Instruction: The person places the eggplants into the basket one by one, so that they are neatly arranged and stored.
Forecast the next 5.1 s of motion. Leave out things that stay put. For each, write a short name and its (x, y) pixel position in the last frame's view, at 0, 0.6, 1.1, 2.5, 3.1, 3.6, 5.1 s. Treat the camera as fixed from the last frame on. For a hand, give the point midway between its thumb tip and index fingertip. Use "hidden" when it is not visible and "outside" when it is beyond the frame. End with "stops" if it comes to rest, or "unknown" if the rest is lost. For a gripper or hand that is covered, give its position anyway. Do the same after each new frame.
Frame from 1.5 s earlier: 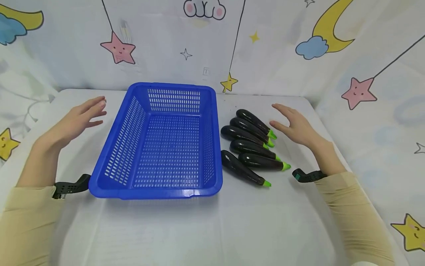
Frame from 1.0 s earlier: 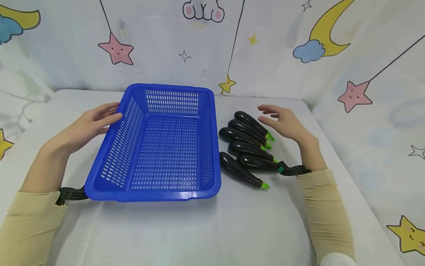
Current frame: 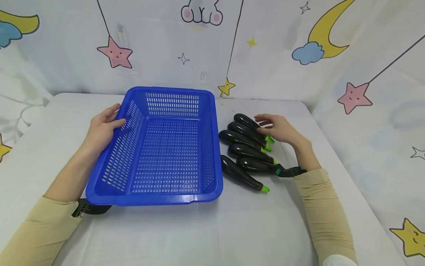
dark eggplant with green stem: (252, 126) (250, 128) (250, 127) (245, 114) (226, 100) (203, 94) (166, 103)
right hand: (259, 124) (256, 130) (258, 129) (256, 115) (238, 101) (215, 92) (176, 101)

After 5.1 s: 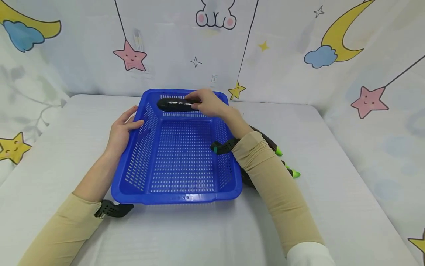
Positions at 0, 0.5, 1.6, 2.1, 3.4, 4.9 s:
dark eggplant with green stem: (179, 105) (183, 115) (187, 119) stops
right hand: (189, 102) (190, 112) (196, 118) (196, 116) (191, 114) (230, 108)

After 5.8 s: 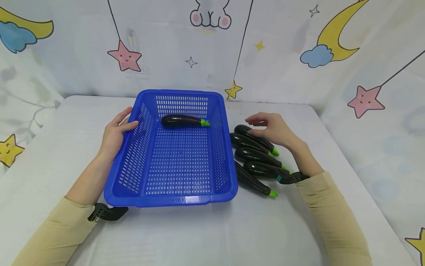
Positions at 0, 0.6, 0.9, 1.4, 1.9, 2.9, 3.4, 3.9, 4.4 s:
dark eggplant with green stem: (256, 137) (256, 137) (256, 137) (256, 135) (257, 133) (257, 132) (257, 132) (257, 130) (257, 126)
right hand: (250, 127) (259, 132) (261, 133) (261, 136) (262, 135) (261, 135) (261, 135) (262, 132) (262, 127)

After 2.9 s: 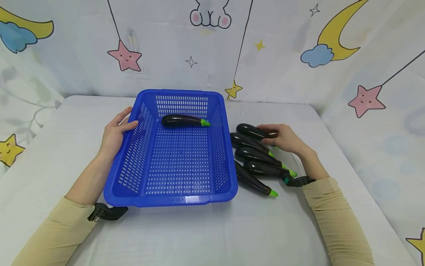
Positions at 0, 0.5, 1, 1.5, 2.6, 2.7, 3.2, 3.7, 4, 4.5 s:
dark eggplant with green stem: (257, 132) (257, 132) (257, 130) (257, 126) (243, 111) (239, 109) (224, 104) (202, 98) (190, 100) (178, 104)
right hand: (261, 135) (262, 134) (262, 132) (263, 127) (247, 110) (244, 109) (230, 103) (208, 96) (196, 97) (183, 102)

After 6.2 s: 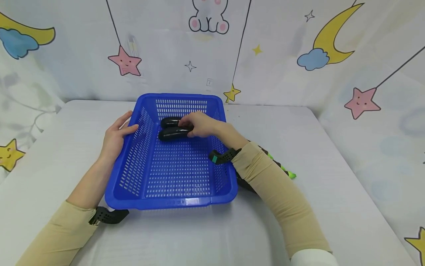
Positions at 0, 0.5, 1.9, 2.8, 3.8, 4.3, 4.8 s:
right hand: (184, 131) (184, 133) (186, 128) (183, 126) (191, 108) (217, 111) (236, 129)

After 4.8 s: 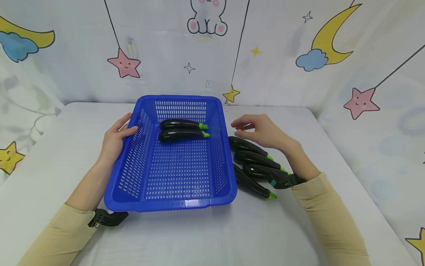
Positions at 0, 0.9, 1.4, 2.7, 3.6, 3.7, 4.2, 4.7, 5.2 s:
right hand: (235, 130) (255, 145) (260, 147) (261, 149) (263, 150) (263, 150) (265, 145) (266, 143) (268, 140)

